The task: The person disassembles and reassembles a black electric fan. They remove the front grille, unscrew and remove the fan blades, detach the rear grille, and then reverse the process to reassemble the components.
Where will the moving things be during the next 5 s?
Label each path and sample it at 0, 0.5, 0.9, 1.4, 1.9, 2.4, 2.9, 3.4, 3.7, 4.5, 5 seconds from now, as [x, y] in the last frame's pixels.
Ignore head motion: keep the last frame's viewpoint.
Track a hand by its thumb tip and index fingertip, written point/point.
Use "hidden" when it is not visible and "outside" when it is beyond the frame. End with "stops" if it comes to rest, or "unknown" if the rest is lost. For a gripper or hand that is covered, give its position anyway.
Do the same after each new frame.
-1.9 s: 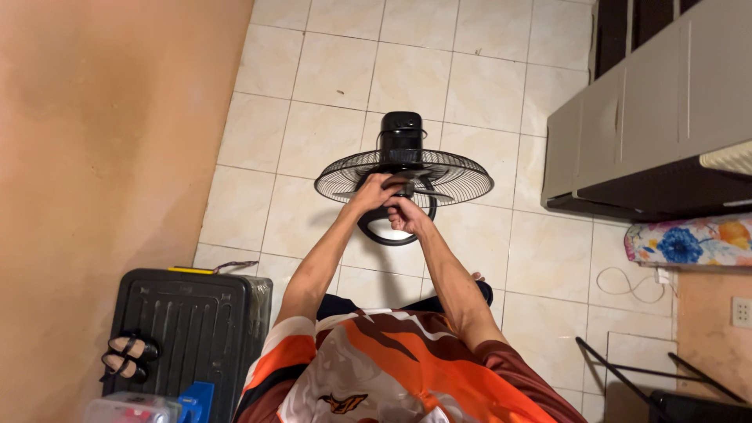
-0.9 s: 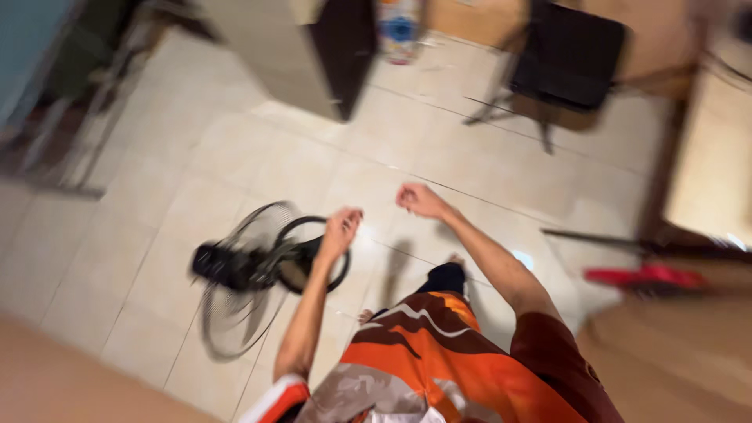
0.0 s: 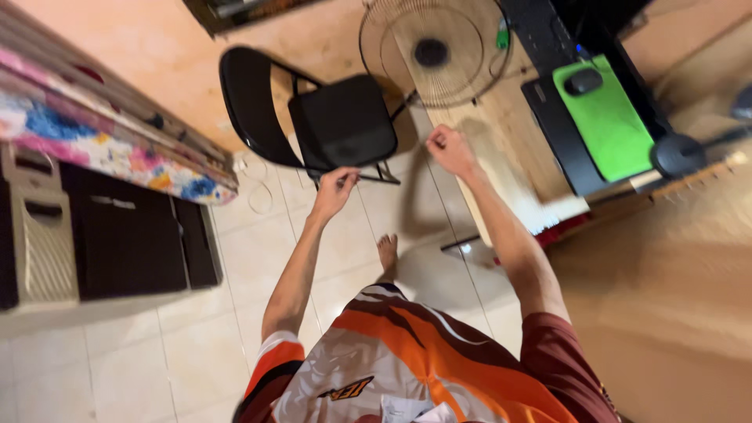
black wire front fan grille: [432, 51] [432, 51] [412, 81] [407, 69] [287, 126] outside outside outside outside outside outside
left hand: [354, 173]/[359, 170] [348, 128]/[334, 112] [372, 154]/[352, 149] [371, 144]/[358, 144] [300, 189]/[275, 191] outside outside outside outside outside outside
right hand: [429, 142]/[433, 139] [458, 95]/[477, 71] [472, 100]/[488, 108] [483, 84]/[475, 90] [400, 99]/[395, 102] [225, 305]/[218, 311] outside outside outside outside outside

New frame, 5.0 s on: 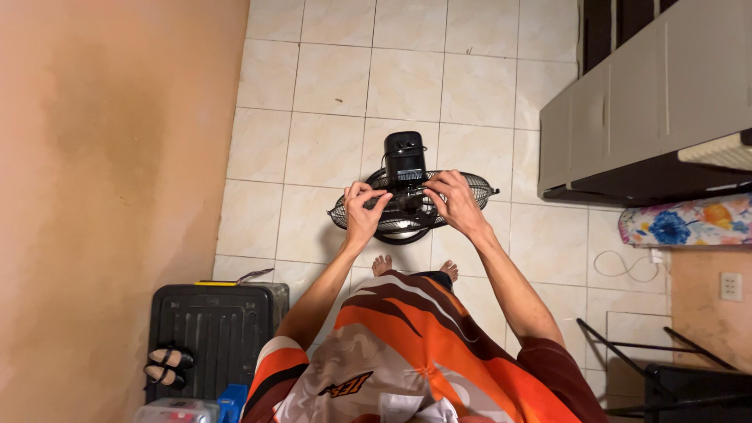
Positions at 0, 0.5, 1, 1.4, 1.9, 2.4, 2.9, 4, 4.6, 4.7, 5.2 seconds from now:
left hand: [389, 196]/[384, 191] [349, 197]/[335, 188] [333, 203]/[339, 207] [334, 206]/[336, 209] [333, 208]/[329, 208] [328, 204]/[331, 203] [326, 201]/[333, 198] [334, 193]/[344, 206] [349, 169]/[346, 164] [374, 179]/[369, 168] [451, 225]/[472, 185]
right hand: [426, 191]/[425, 184] [427, 192]/[426, 184] [426, 196]/[425, 187] [427, 196]/[426, 188] [380, 199]/[378, 189] [340, 208]/[343, 204] [341, 209]/[343, 206] [339, 214]/[344, 214] [366, 191]/[361, 174] [406, 178]/[406, 156] [483, 207]/[498, 182]

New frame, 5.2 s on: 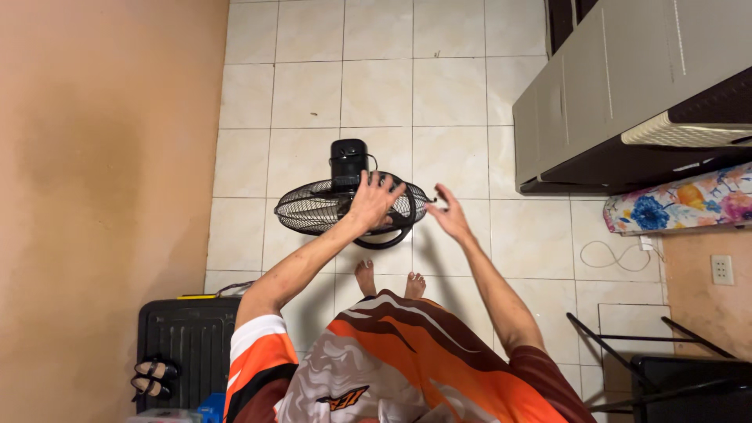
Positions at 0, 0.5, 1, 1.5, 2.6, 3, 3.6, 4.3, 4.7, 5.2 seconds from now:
black wire front fan grille: [350, 215] [358, 214] [361, 216] [361, 219] [359, 218] [359, 217] [355, 215] [364, 215] stops
left hand: [389, 222]/[404, 182] [399, 212]/[414, 175] [398, 210]/[417, 178] [404, 212]/[419, 185] [428, 196]/[427, 192] [428, 196]/[428, 190] [435, 229]/[438, 219] [315, 254]/[319, 254] [302, 224]/[310, 221] [318, 207]/[327, 203]
right hand: [422, 203]/[437, 178] [417, 201]/[443, 176] [426, 201]/[437, 181] [432, 186]/[431, 193] [431, 192]/[433, 181] [427, 200]/[430, 190] [425, 190]/[423, 180] [432, 212]/[427, 205] [398, 235]/[381, 229] [388, 215]/[368, 202]

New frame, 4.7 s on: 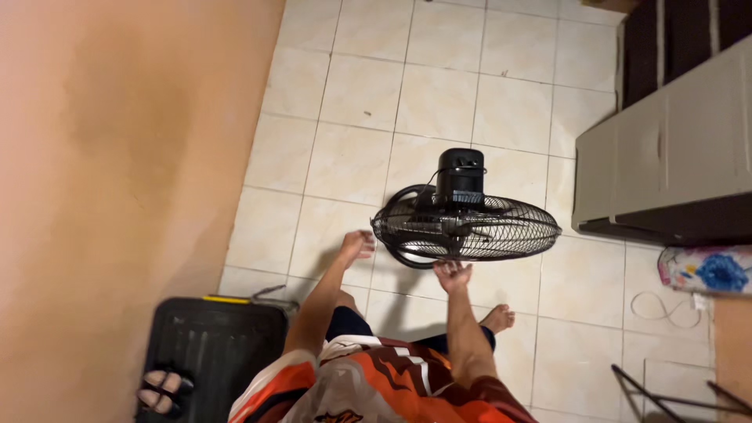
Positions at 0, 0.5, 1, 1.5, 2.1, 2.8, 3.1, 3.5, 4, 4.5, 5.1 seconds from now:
black wire front fan grille: [465, 239] [457, 234] [461, 237] [459, 238] [454, 239] [430, 232] [431, 233] [434, 236] [422, 235] stops
black electric stand fan: [461, 202] [451, 198] [455, 201] [453, 202] [448, 203] [423, 194] [427, 195] [428, 200] [421, 200] stops
left hand: [371, 233]/[379, 230] [389, 216]/[399, 213] [387, 216]/[396, 210] [388, 219]/[399, 212] [363, 222]/[384, 218] [338, 216]/[353, 204] [339, 214]/[345, 205] [348, 230]/[350, 223] [342, 259]/[339, 251] [418, 362]/[417, 354] outside
right hand: [475, 261]/[453, 251] [462, 237]/[441, 219] [460, 234]/[441, 221] [460, 238]/[440, 223] [487, 239]/[465, 225] [487, 214]/[465, 212] [484, 223]/[468, 225] [508, 214]/[489, 219] [522, 242]/[511, 242] [562, 346]/[549, 341] outside

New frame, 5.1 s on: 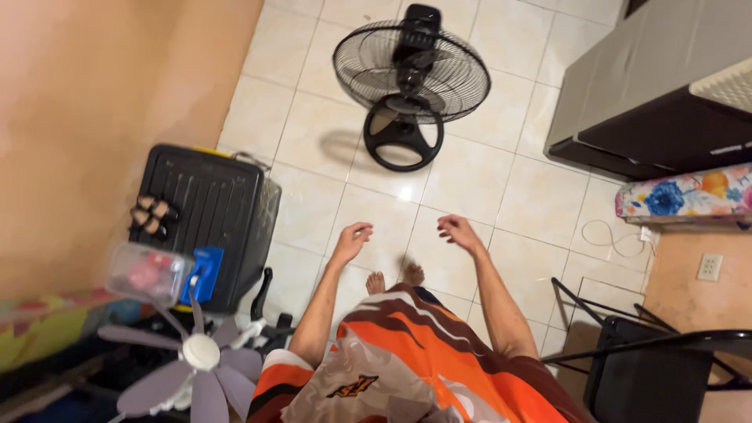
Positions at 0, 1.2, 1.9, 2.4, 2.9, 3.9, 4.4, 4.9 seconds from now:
black wire front fan grille: [410, 80] [401, 109] [399, 105] [395, 102] [393, 97] [370, 66] [373, 82] [377, 86]
black electric stand fan: [414, 56] [405, 86] [400, 81] [396, 75] [392, 67] [376, 31] [377, 46] [384, 59]
left hand: [372, 227]/[374, 224] [315, 68]/[322, 64] [314, 80]/[315, 76] [312, 76]/[317, 72] [314, 81]/[314, 78] [305, 58]/[311, 45] [398, 84]/[421, 45] [407, 99]/[438, 66]
right hand: [437, 219]/[433, 218] [316, 67]/[317, 60] [313, 75]/[322, 73] [316, 76]/[324, 76] [316, 73]/[323, 74] [337, 17]/[347, 14] [450, 79]/[449, 84] [454, 95]/[447, 97]

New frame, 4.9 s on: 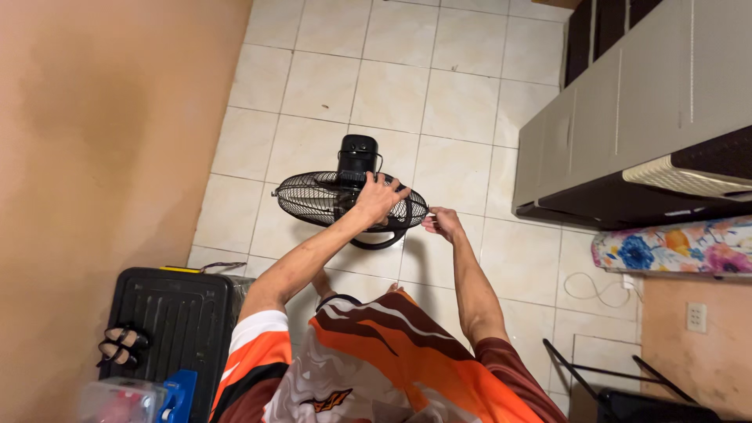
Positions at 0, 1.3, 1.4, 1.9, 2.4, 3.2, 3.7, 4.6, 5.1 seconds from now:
left hand: [383, 223]/[409, 189] [400, 217]/[407, 183] [400, 218]/[408, 183] [396, 221]/[413, 182] [397, 222]/[413, 184] [395, 222]/[410, 188] [393, 222]/[409, 186] [315, 219]/[324, 217] [319, 197]/[333, 196]
right hand: [430, 205]/[423, 205] [432, 188]/[428, 186] [428, 189]/[426, 186] [428, 197]/[426, 195] [431, 199]/[431, 206] [438, 205]/[438, 196] [438, 200]/[436, 202] [413, 204]/[404, 201] [397, 209]/[394, 211]

